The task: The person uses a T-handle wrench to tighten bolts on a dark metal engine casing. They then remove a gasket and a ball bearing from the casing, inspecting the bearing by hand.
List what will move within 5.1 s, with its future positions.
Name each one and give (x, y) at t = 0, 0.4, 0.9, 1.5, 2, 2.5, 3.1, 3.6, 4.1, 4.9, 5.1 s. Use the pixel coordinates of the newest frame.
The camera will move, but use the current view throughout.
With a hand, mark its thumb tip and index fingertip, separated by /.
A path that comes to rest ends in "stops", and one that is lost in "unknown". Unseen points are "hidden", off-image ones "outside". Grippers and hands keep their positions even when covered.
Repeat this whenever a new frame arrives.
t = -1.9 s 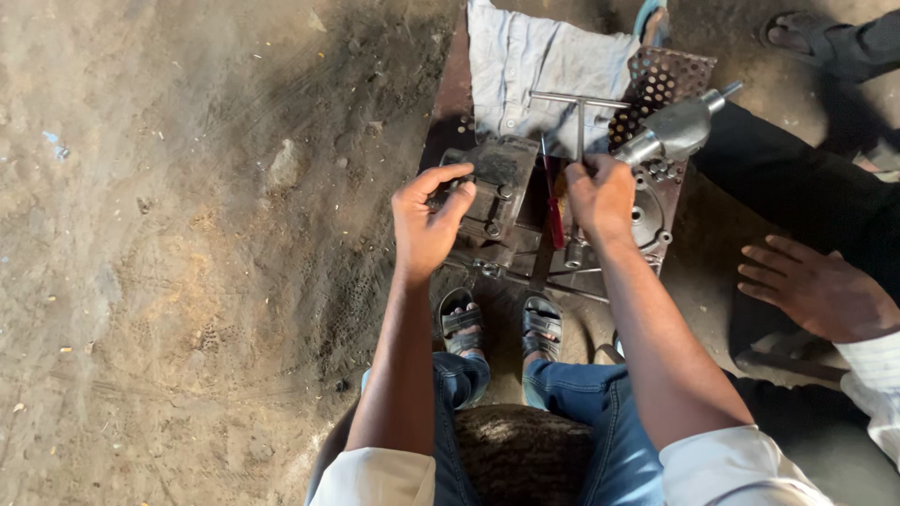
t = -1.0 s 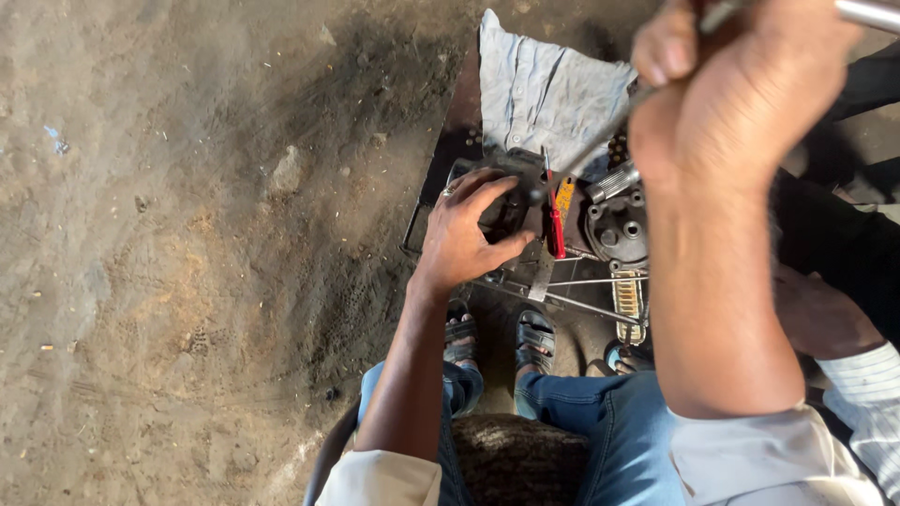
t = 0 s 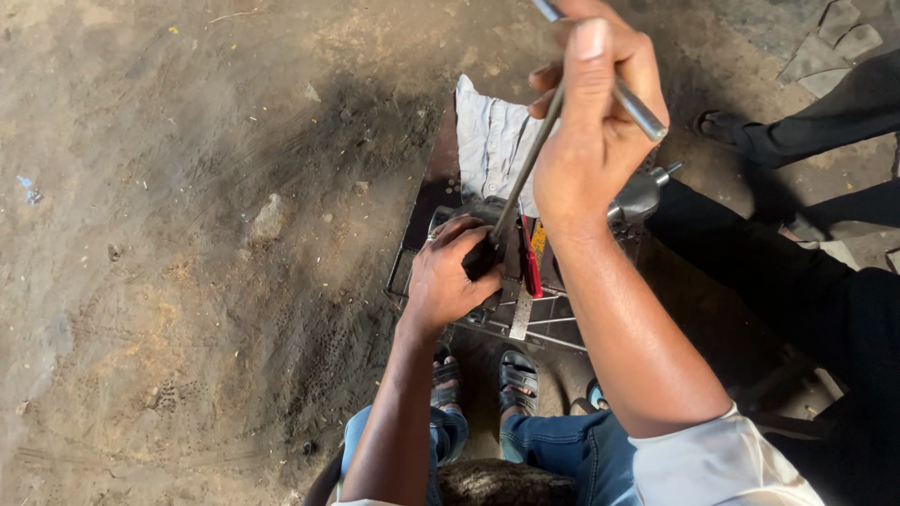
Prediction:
steel T-handle socket wrench: (540, 141) (548, 136) (535, 145) (506, 142) (484, 147) (460, 143) (501, 151) (534, 157) (522, 211) (516, 168) (507, 168)
left hand: (497, 269)/(488, 229) (497, 268)/(487, 229) (498, 269)/(483, 221) (504, 275)/(475, 215) (502, 274)/(470, 206) (504, 275)/(474, 222) (502, 278)/(471, 208) (511, 306)/(466, 207) (518, 300)/(450, 219) (519, 297)/(442, 223) (518, 298)/(443, 223)
right hand: (598, 46)/(568, 36) (637, 26)/(581, 40) (569, 6)/(539, 34) outside/(544, 53) outside/(514, 43) (437, 6)/(485, 47) unknown

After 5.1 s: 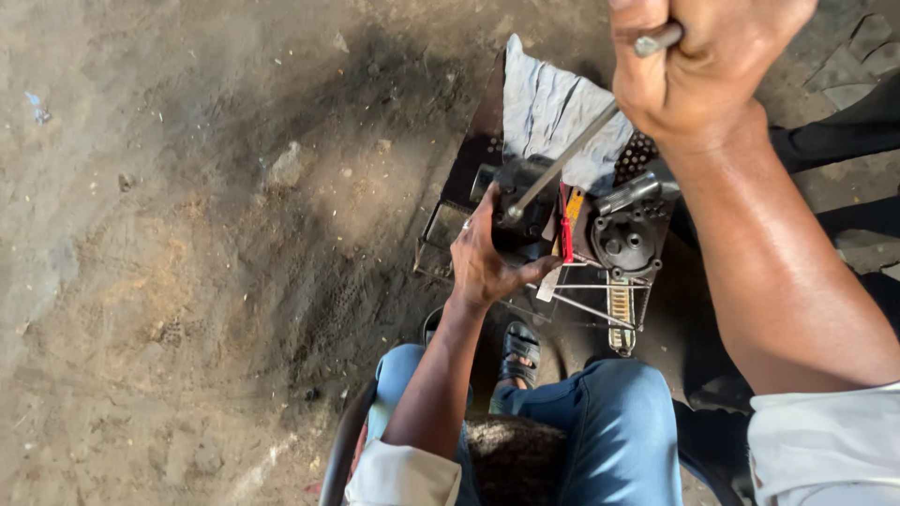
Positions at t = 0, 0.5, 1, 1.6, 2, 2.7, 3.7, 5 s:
steel T-handle socket wrench: (602, 119) (543, 138) (540, 150) (535, 127) (573, 132) (594, 194) (585, 196) (597, 175)
left hand: (557, 260)/(491, 182) (560, 256)/(491, 178) (560, 254)/(490, 180) (561, 260)/(491, 183) (552, 261)/(490, 188) (496, 228)/(499, 219) (505, 232)/(493, 221) (631, 289)/(639, 248)
right hand: outside/(669, 50) (543, 22)/(570, 13) (507, 35)/(528, 55) outside/(554, 27) (567, 98)/(551, 96) (590, 217)/(593, 197) (578, 216)/(577, 210) (537, 200)/(546, 196)

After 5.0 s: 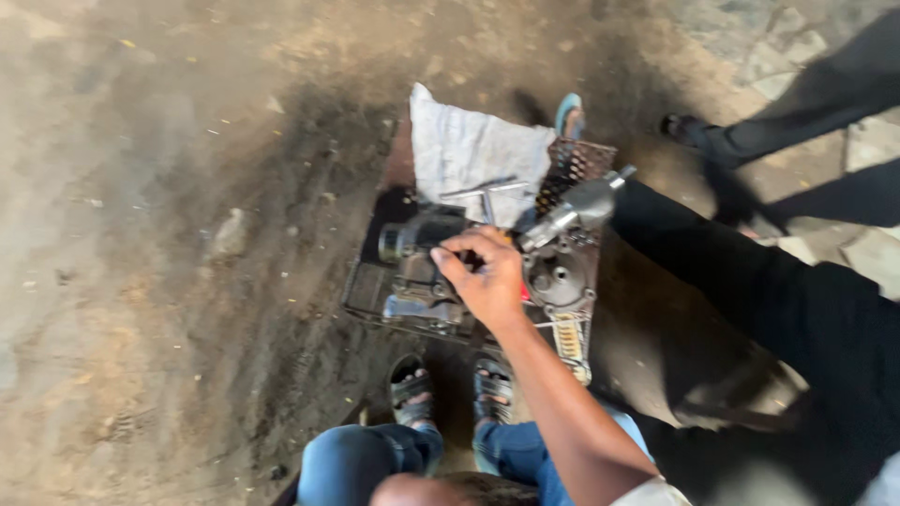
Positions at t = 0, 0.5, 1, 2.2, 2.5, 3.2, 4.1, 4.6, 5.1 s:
left hand: (472, 387)/(473, 340) (589, 418)/(601, 359) (625, 456)/(652, 386) (540, 419)/(613, 425) (569, 430)/(615, 434) (318, 304)/(329, 304) (407, 256)/(410, 244) (411, 253)/(416, 242) (407, 251)/(415, 237)

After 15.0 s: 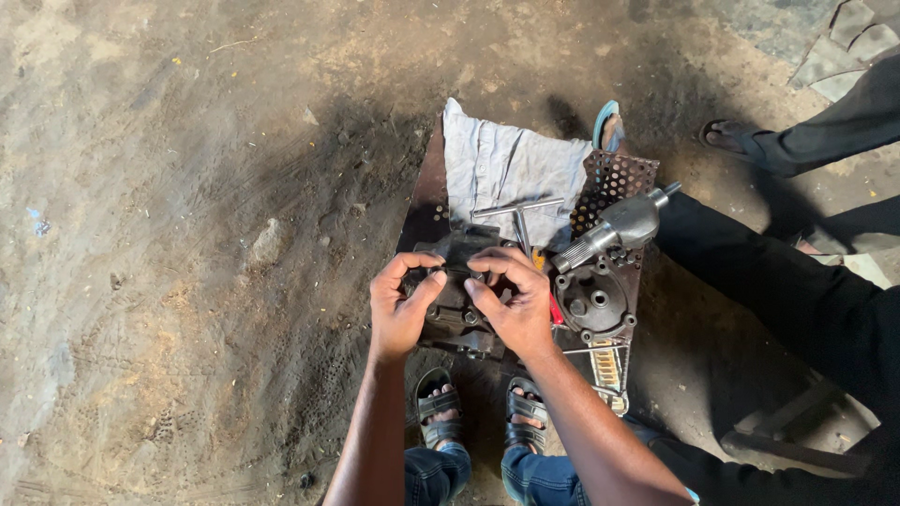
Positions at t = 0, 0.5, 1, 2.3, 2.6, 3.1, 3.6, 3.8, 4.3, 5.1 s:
steel T-handle socket wrench: (526, 246) (526, 246) (526, 246) (526, 246) (526, 246) (517, 277) stops
small dark cover bolt: (471, 273) (472, 272) (473, 274) (600, 234) hidden hidden hidden hidden hidden hidden
right hand: (474, 284)/(473, 268) (480, 279)/(473, 267) (481, 280)/(471, 268) (603, 237)/(596, 226) (532, 257)/(538, 223) (516, 262)/(514, 230) (579, 240)/(578, 225) (561, 245)/(559, 236) (556, 255)/(546, 232) (566, 246)/(569, 245)

